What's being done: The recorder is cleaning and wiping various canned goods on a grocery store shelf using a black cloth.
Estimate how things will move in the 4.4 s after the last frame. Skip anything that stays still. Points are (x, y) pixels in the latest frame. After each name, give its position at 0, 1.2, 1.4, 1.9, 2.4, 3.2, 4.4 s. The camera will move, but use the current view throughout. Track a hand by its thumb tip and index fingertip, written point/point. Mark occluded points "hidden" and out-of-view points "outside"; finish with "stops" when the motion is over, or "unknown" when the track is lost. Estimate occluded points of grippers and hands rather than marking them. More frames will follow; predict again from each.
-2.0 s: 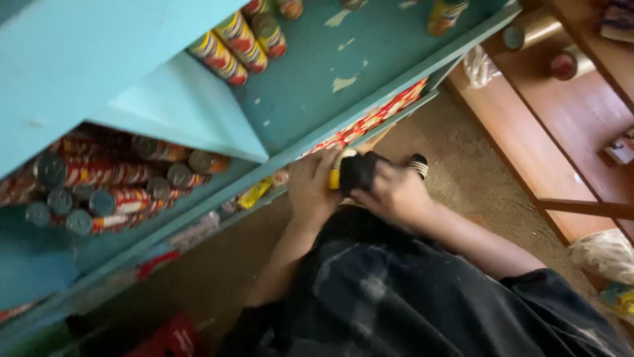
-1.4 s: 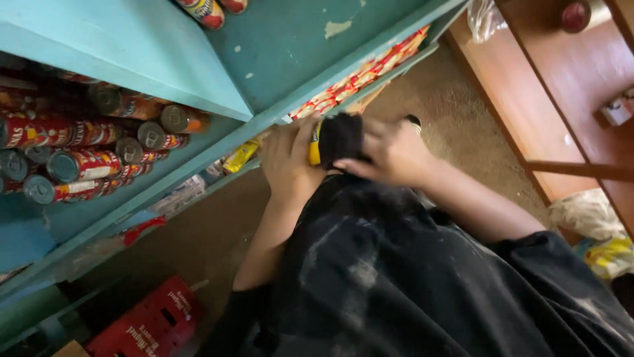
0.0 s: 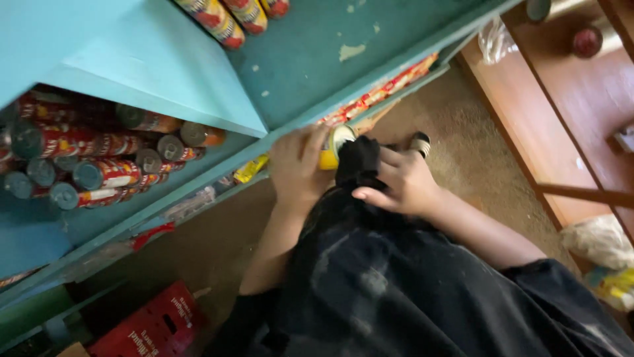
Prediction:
yellow Argentina can: (328, 149) (322, 157) (326, 161) (328, 157) (324, 150) (324, 156) (338, 173)
black cloth: (359, 163) (365, 156) (355, 159) (362, 149) (346, 158) (355, 161) (360, 173)
left hand: (341, 149)/(330, 122) (340, 153)/(322, 128) (334, 159)/(332, 131) (341, 159)/(333, 130) (329, 154)/(326, 125) (335, 161)/(326, 131) (348, 183)/(344, 147)
right hand: (358, 192)/(369, 172) (364, 182)/(381, 175) (360, 192)/(376, 173) (365, 177)/(384, 167) (350, 186)/(373, 171) (355, 177)/(379, 174) (348, 154)/(356, 144)

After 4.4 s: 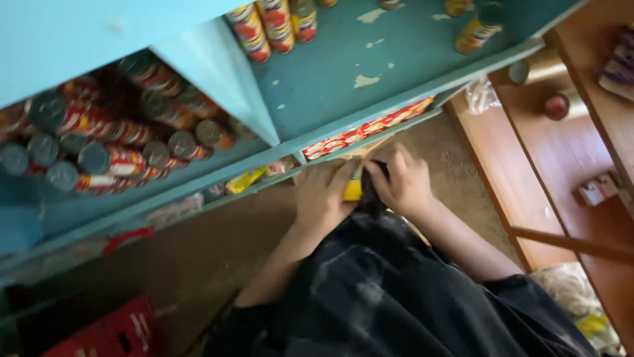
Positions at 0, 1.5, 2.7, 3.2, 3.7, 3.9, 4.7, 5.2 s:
yellow Argentina can: (349, 184) (339, 189) (357, 181) (391, 158) (407, 163) (408, 166) (410, 167) (420, 167)
black cloth: (372, 186) (365, 196) (385, 192) (424, 163) (438, 152) (438, 162) (438, 158) (445, 152)
left hand: (355, 196)/(359, 159) (351, 201)/(347, 166) (368, 193)/(369, 157) (399, 174)/(393, 135) (426, 176)/(398, 142) (428, 175)/(398, 141) (432, 178)/(398, 147) (442, 173)/(408, 141)
right hand: (363, 167)/(372, 158) (355, 169)/(369, 171) (382, 168)/(392, 169) (418, 152)/(429, 148) (421, 134)/(427, 129) (421, 149)/(423, 142) (424, 142)/(423, 140) (428, 138)/(431, 133)

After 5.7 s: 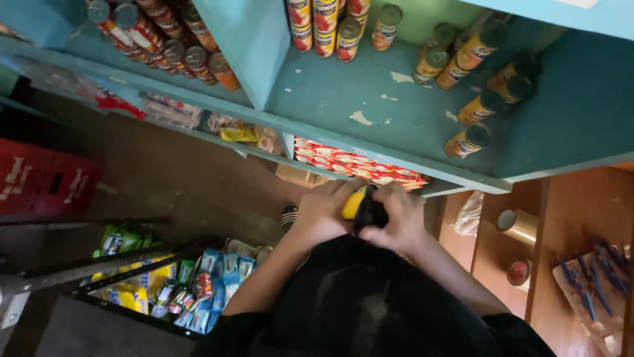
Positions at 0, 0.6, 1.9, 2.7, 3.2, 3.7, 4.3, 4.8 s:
yellow Argentina can: (352, 203) (360, 203) (364, 211) (366, 206) (367, 211) (357, 188) (324, 175) (281, 160)
black cloth: (371, 212) (379, 219) (380, 226) (381, 225) (387, 222) (372, 207) (338, 187) (299, 184)
left hand: (356, 222)/(363, 181) (362, 224)/(367, 183) (363, 232)/(371, 193) (366, 217)/(376, 186) (371, 222)/(378, 193) (355, 198)/(366, 168) (322, 196)/(331, 157) (286, 170)/(290, 137)
right hand: (359, 231)/(374, 195) (380, 192)/(387, 195) (386, 198)/(392, 209) (389, 203)/(394, 212) (390, 189)/(397, 198) (381, 174)/(388, 182) (344, 157)/(352, 169) (310, 158)/(319, 170)

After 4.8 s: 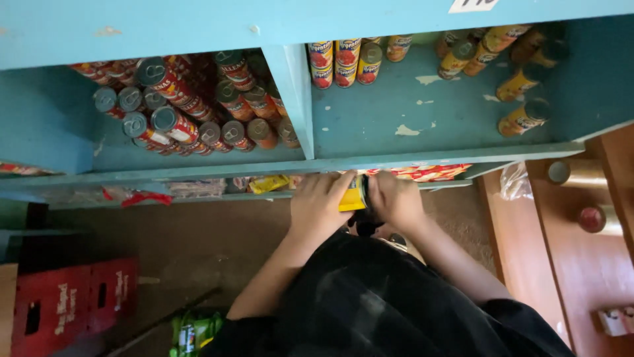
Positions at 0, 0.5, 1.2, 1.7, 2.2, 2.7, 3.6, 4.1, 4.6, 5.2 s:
yellow Argentina can: (348, 193) (335, 211) (327, 223) (324, 218) (324, 217) (317, 213) (337, 214) (379, 218) (439, 256) (467, 294)
black cloth: (368, 211) (350, 229) (342, 236) (344, 233) (337, 236) (329, 238) (347, 236) (378, 248) (436, 285) (461, 323)
left hand: (352, 201)/(354, 170) (341, 221)/(346, 193) (328, 239)/(337, 205) (329, 220)/(333, 198) (325, 235)/(333, 201) (321, 212)/(327, 195) (343, 219)/(354, 198) (383, 229)/(403, 208) (441, 277)/(469, 253) (449, 298)/(503, 299)
right hand: (372, 183)/(381, 191) (353, 202)/(364, 210) (347, 212)/(358, 222) (352, 209)/(361, 218) (342, 210)/(352, 223) (334, 219)/(348, 233) (358, 211)/(366, 225) (394, 229)/(396, 250) (468, 263)/(464, 284) (482, 311)/(477, 331)

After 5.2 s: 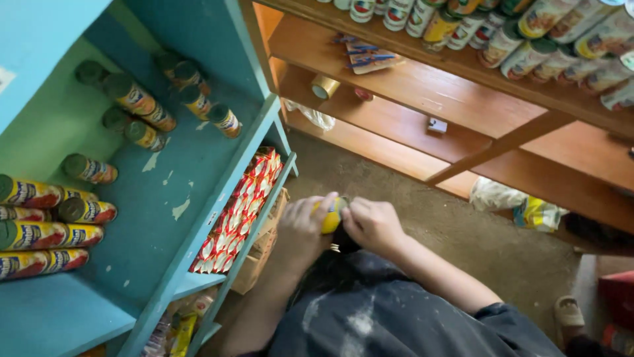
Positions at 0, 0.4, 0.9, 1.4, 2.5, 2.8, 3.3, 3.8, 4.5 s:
yellow Argentina can: (330, 215) (351, 216) (354, 211) (361, 219) (276, 246) (250, 263) (242, 283) (243, 291) (265, 301)
black cloth: (348, 233) (371, 235) (371, 235) (381, 235) (296, 251) (268, 270) (257, 304) (279, 279) (261, 283)
left hand: (333, 227)/(337, 194) (357, 225)/(365, 199) (359, 220)/(366, 190) (361, 235)/(376, 202) (290, 255)/(281, 225) (264, 269)/(248, 243) (256, 284)/(236, 262) (200, 287)/(249, 270) (238, 290)/(261, 277)
right hand: (343, 212)/(359, 222) (371, 205)/(384, 218) (374, 205)/(389, 217) (380, 204)/(394, 219) (290, 228)/(306, 235) (256, 244)/(273, 249) (248, 285)/(271, 288) (293, 240)/(292, 244) (251, 276)/(264, 274)

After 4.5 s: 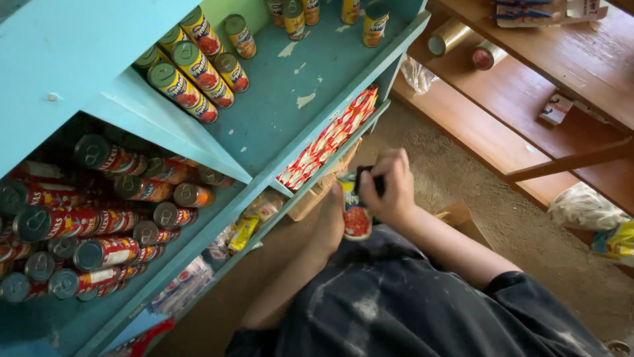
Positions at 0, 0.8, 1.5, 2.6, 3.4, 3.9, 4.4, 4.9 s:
yellow Argentina can: (355, 208) (355, 201) (369, 203) (349, 192) (333, 179) (339, 175) (315, 176) (316, 181)
black cloth: (369, 182) (387, 186) (386, 188) (368, 178) (356, 192) (349, 191) (335, 203) (337, 198)
left hand: (334, 188)/(356, 186) (358, 187)/(343, 172) (366, 221)/(363, 174) (359, 187)/(340, 152) (301, 160)/(336, 147) (322, 164)/(333, 147) (287, 160)/(314, 157) (288, 159)/(317, 161)
right hand: (361, 173)/(375, 174) (380, 176)/(402, 171) (410, 176)/(386, 165) (372, 157)/(367, 153) (352, 165)/(354, 158) (348, 171)/(357, 168) (334, 199)/(327, 193) (332, 207)/(328, 189)

